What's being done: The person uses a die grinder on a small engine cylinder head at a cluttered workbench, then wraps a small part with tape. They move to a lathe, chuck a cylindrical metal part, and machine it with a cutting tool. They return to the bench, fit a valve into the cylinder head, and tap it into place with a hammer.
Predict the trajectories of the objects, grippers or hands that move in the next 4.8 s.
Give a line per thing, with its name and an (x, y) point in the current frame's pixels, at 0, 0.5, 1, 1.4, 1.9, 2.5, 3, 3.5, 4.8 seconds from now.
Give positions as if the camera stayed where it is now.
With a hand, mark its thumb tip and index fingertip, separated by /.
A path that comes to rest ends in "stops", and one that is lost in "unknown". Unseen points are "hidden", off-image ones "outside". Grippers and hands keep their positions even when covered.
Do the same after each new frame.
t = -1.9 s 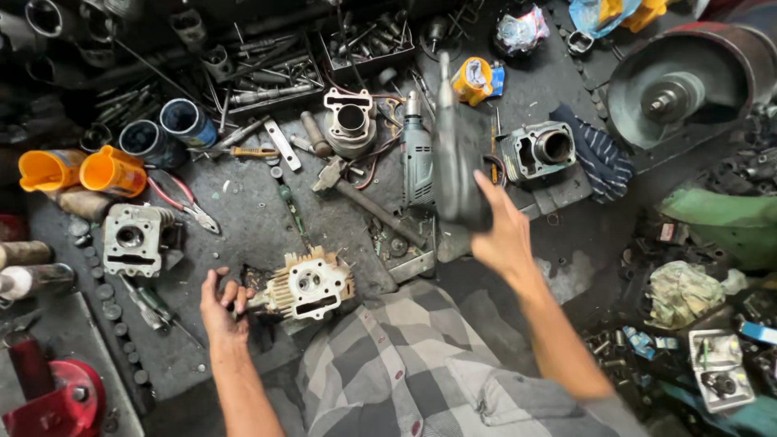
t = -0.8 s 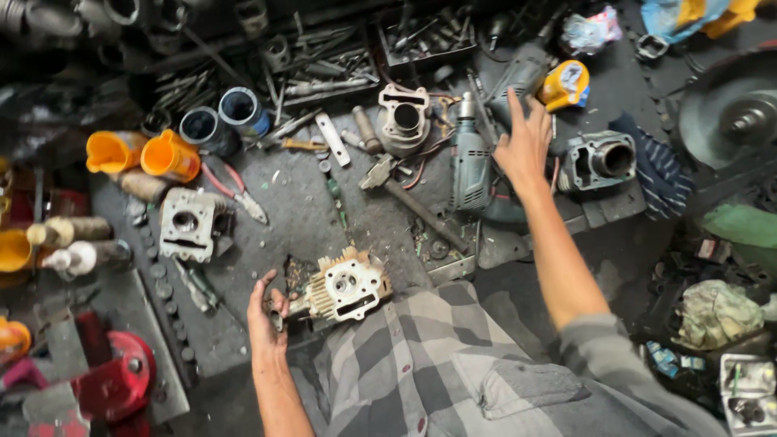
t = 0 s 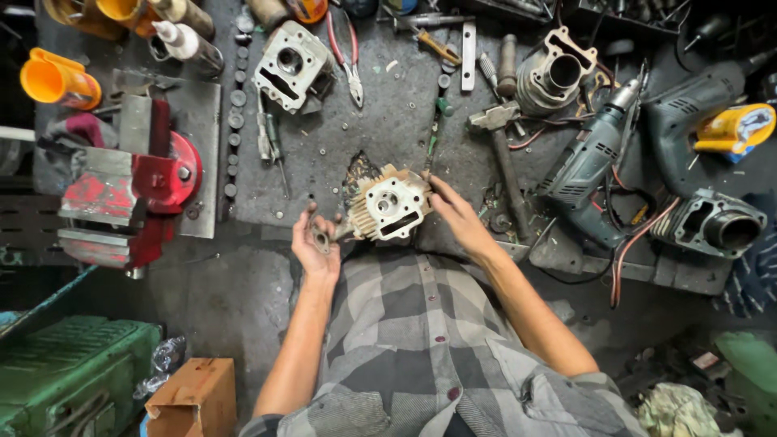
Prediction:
finned cylinder head with intake pipe: (387, 205) (411, 114) (411, 125) (418, 183) (419, 194) (419, 194) (422, 193) (422, 204) (423, 197)
left hand: (303, 214)/(318, 204) (434, 126)/(430, 109) (383, 69)/(381, 68) (320, 167)/(337, 164) (304, 222)/(310, 216) (302, 285)/(327, 283) (349, 219)/(337, 201) (433, 163)/(429, 153) (361, 192)/(355, 179)
right hand: (439, 200)/(432, 180) (491, 205)/(484, 181) (507, 221)/(502, 212) (506, 205)/(501, 193) (508, 214)/(517, 201) (522, 234)/(539, 233) (442, 215)/(457, 178) (449, 228)/(420, 262) (459, 153)/(460, 137)

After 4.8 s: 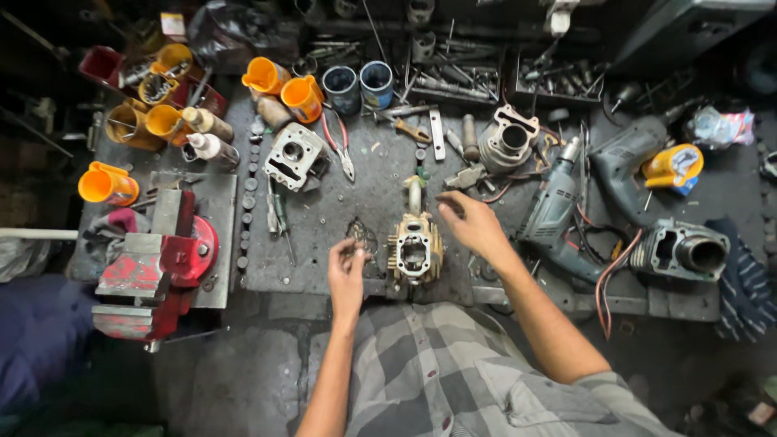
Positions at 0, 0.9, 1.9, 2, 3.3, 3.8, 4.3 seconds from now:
thin metal valve stem: hidden hidden (365, 321) (365, 354) hidden hidden hidden
left hand: (359, 253)/(353, 242) (321, 294)/(315, 285) (356, 335)/(356, 326) (357, 368)/(355, 360) outside outside outside
right hand: (441, 209)/(441, 195) (460, 81)/(482, 75) (378, 321)/(378, 312) (379, 352)/(375, 341) outside outside outside

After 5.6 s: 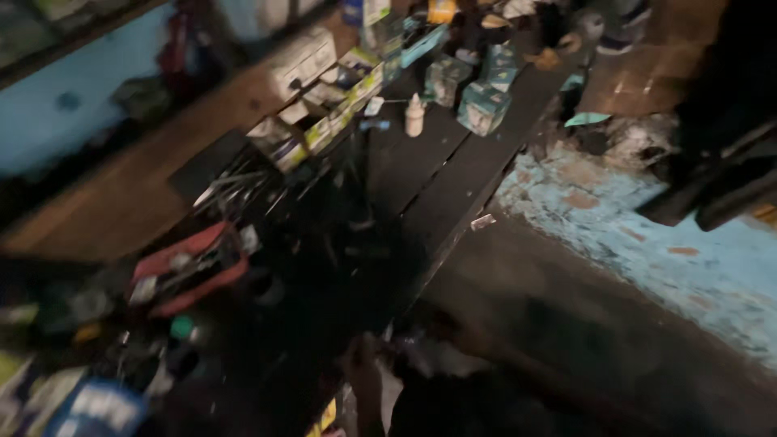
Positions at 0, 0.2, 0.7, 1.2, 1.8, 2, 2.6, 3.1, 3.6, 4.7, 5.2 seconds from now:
teal cardboard parts carton: (447, 80) (447, 80) (447, 80) (447, 80) (441, 88) (436, 96) (428, 86) (433, 97) (412, 208) (421, 209) (420, 213)
left hand: (365, 337)/(363, 338) (347, 309)/(361, 318) (359, 267)/(372, 281) (408, 253)/(420, 272) (430, 233)/(444, 241) (428, 237)/(441, 243) (420, 255)/(436, 259) (415, 247)/(428, 250) (415, 210)/(401, 209) (430, 216)/(387, 206) (426, 222)/(401, 209)
right hand: (419, 343)/(412, 329) (439, 296)/(433, 280) (443, 203)/(435, 195) (511, 137)/(509, 128) (438, 95)/(439, 67) (424, 102)/(424, 68) (410, 98)/(399, 62) (443, 99)/(426, 63) (406, 208)/(394, 188) (405, 189)/(393, 180) (438, 209)/(426, 202)

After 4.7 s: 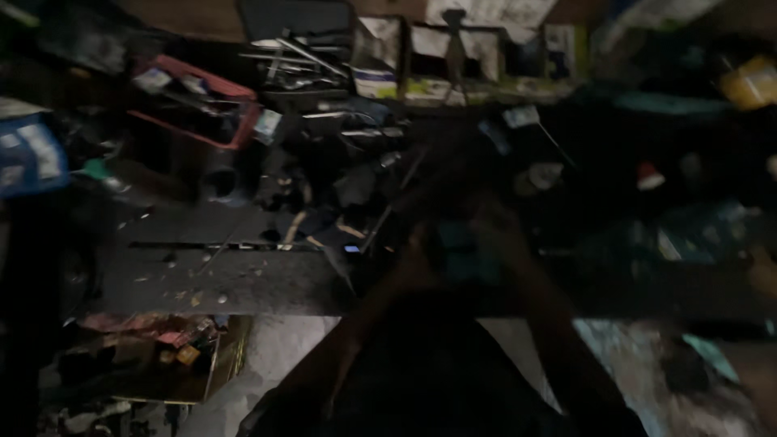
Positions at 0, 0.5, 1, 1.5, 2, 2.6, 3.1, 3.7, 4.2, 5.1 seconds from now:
thin metal valve stem: hidden hidden hidden hidden (398, 246) hidden hidden (293, 366) hidden hidden
teal cardboard parts carton: (465, 251) (457, 255) (480, 256) (479, 247) (467, 263) stops
small teal and white box: hidden hidden hidden hidden (468, 256) (437, 258) (440, 282) (412, 353) (433, 318) hidden
left hand: (461, 269)/(440, 214) (448, 272)/(438, 239) (460, 248)/(462, 214) (459, 207)/(444, 202) (478, 271)/(448, 253) (437, 265)/(421, 243) (430, 297)/(437, 267) (439, 287)/(428, 241) (452, 331)/(410, 319) (423, 269)/(391, 227)
right hand: (473, 219)/(476, 196) (476, 272)/(474, 254) (465, 295)/(458, 283) (455, 263)/(462, 268) (486, 252)/(491, 224) (455, 271)/(446, 258) (446, 300)/(451, 292) (463, 246)/(449, 224) (465, 225)/(436, 216) (466, 223)/(470, 211)

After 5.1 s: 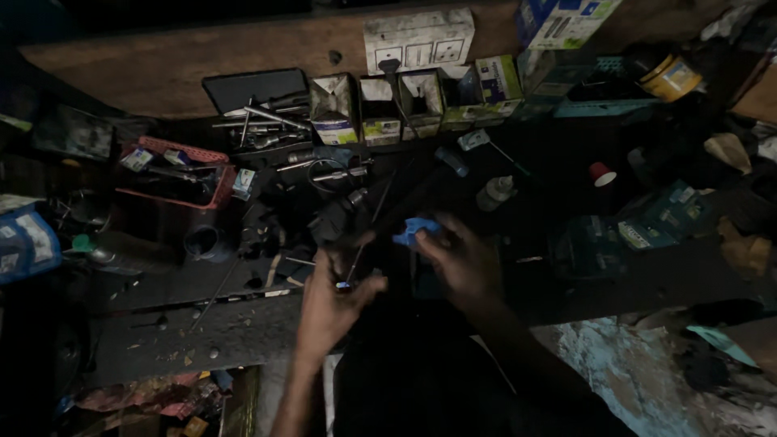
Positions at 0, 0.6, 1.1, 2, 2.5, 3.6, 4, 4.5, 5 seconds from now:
small blue plastic bag: (416, 232) (414, 243) (420, 258) (349, 308) (298, 343) (381, 269) (373, 251) (383, 218) (395, 233)
left hand: (387, 282)/(350, 248) (400, 251)/(368, 258) (404, 260)/(359, 265) (319, 336)/(268, 349) (304, 277)/(265, 297) (359, 246)/(331, 257) (358, 222)/(326, 226) (376, 215)/(332, 221) (382, 211)/(346, 218)
right hand: (426, 236)/(431, 226) (444, 222)/(437, 254) (424, 255)/(427, 244) (541, 368)/(523, 347) (390, 387)/(374, 354) (414, 298)/(412, 284) (429, 258)/(413, 229) (418, 217)/(397, 210) (436, 222)/(402, 211)

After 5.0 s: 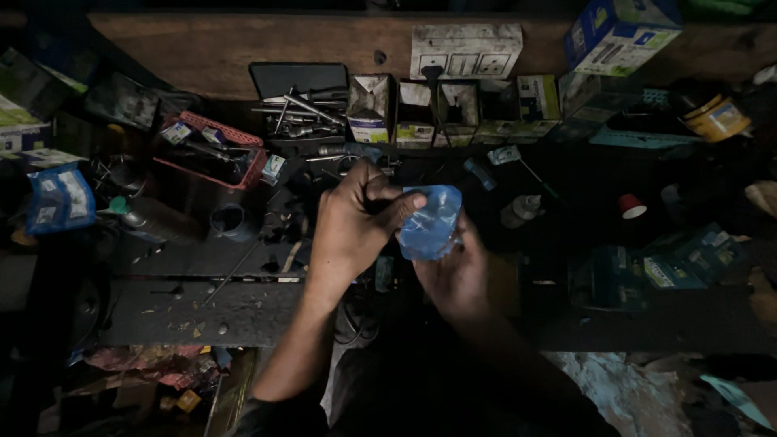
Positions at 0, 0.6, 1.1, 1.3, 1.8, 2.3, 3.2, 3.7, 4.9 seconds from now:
thin metal valve stem: hidden (360, 183) hidden hidden hidden hidden hidden (424, 272) (298, 307)
small blue plastic bag: (429, 222) (447, 223) (404, 212) (396, 256) (407, 274) (422, 266) hidden hidden hidden
small metal valve guide: hidden hidden (448, 234) (477, 241) (478, 280) (513, 257) (498, 274) (457, 266) (324, 284)
left hand: (421, 197)/(385, 199) (439, 221)/(405, 218) (390, 199)/(354, 202) (385, 239)/(357, 241) (400, 255)/(381, 253) (414, 259)/(404, 244) (440, 288)/(426, 275) (391, 289)/(398, 296) (258, 343)/(272, 336)
right hand: (469, 217)/(437, 203) (459, 222)/(435, 220) (465, 226)/(448, 216) (474, 245)/(459, 223) (467, 293)/(456, 261) (566, 246)/(520, 215) (493, 286)/(504, 254) (454, 266)/(451, 255) (321, 289)/(314, 277)

